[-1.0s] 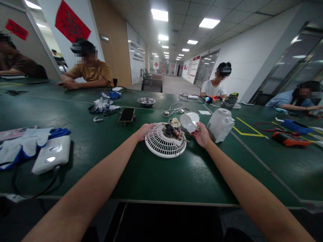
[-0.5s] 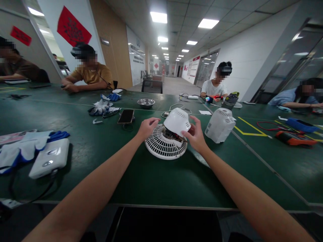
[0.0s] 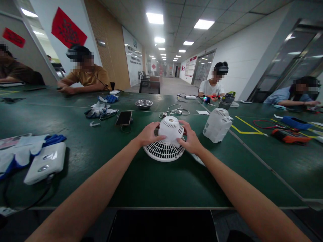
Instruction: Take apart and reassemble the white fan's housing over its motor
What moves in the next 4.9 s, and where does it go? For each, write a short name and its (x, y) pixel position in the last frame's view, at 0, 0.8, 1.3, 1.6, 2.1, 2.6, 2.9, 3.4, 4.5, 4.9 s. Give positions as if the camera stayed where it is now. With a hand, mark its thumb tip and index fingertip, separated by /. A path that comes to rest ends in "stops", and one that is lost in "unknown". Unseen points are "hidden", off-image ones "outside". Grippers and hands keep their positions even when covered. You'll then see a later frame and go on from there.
right hand: (177, 139)/(178, 121) (173, 141)/(176, 122) (173, 142)/(176, 123) (173, 142)/(175, 123) (172, 142)/(175, 123) (175, 143)/(178, 120) (175, 145)/(176, 121) (173, 145)/(176, 122) (178, 139)/(183, 121) (178, 140)/(183, 121)

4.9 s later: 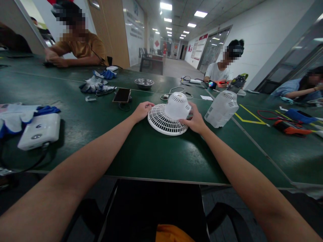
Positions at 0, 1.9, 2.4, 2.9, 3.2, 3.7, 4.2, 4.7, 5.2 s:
white round fan grille with motor: (166, 120) (183, 104) (181, 104) (178, 103) (176, 102) (173, 97) (172, 104) (167, 109) (165, 114)
small white domed motor cover: (178, 107) hidden hidden (203, 98) (202, 106) (201, 99) stops
left hand: (152, 105)/(155, 106) (169, 111)/(167, 113) (168, 111)/(167, 111) (165, 107)/(163, 109) (164, 106)/(162, 109) (160, 103)/(159, 106) (157, 106)/(158, 106) (154, 107)/(154, 104) (154, 106)/(155, 105)

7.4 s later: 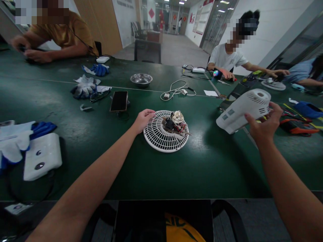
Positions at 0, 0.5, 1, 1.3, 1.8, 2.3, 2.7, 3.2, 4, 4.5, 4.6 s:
white round fan grille with motor: (166, 130) (166, 131) (166, 131) (166, 131) (166, 131) (166, 134) (171, 138) stops
small white domed motor cover: hidden hidden hidden (212, 103) (189, 112) (180, 116) (177, 120) (179, 121) (179, 123) stops
tall white vented fan housing: hidden (243, 111) (239, 112) (237, 113) stops
left hand: (154, 114)/(155, 113) (154, 114)/(155, 113) (154, 114)/(155, 113) (154, 114)/(155, 113) (154, 114)/(155, 113) (156, 115)/(158, 114) (170, 133)/(170, 111) (173, 135)/(171, 117) (172, 138)/(171, 121) stops

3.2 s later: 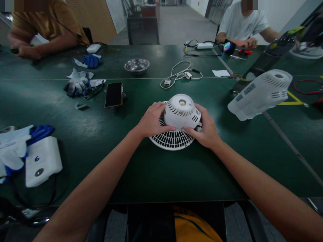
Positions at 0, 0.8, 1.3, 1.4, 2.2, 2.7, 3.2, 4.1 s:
left hand: (176, 130)/(173, 108) (175, 134)/(173, 113) (175, 133)/(173, 111) (176, 133)/(173, 110) (174, 127)/(172, 100) (182, 138)/(176, 99) (180, 139)/(175, 100) (179, 138)/(176, 102)
right hand: (183, 129)/(191, 104) (184, 132)/(188, 105) (181, 134)/(188, 105) (182, 133)/(188, 105) (186, 134)/(193, 101) (188, 136)/(188, 107) stops

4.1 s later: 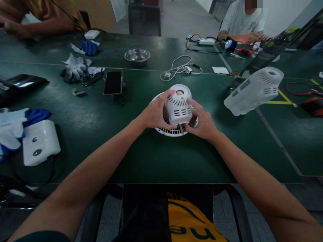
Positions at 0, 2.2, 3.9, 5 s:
white round fan grille with motor: (172, 124) (178, 110) (172, 106) (171, 106)
tall white vented fan housing: (254, 91) (254, 91) (248, 83) (263, 88)
left hand: (176, 127)/(175, 91) (165, 105)/(163, 102) (160, 102)/(159, 100) (160, 102)/(158, 100)

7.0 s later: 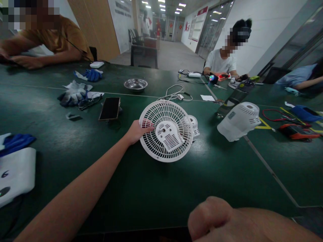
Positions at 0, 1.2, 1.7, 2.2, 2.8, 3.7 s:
white round fan grille with motor: (166, 131) (165, 131) (165, 131) (165, 130) (159, 126) (158, 138)
left hand: (155, 128)/(152, 125) (154, 128)/(152, 125) (154, 128)/(152, 125) (154, 128)/(152, 125) (150, 123)/(147, 121) (143, 113)/(153, 123)

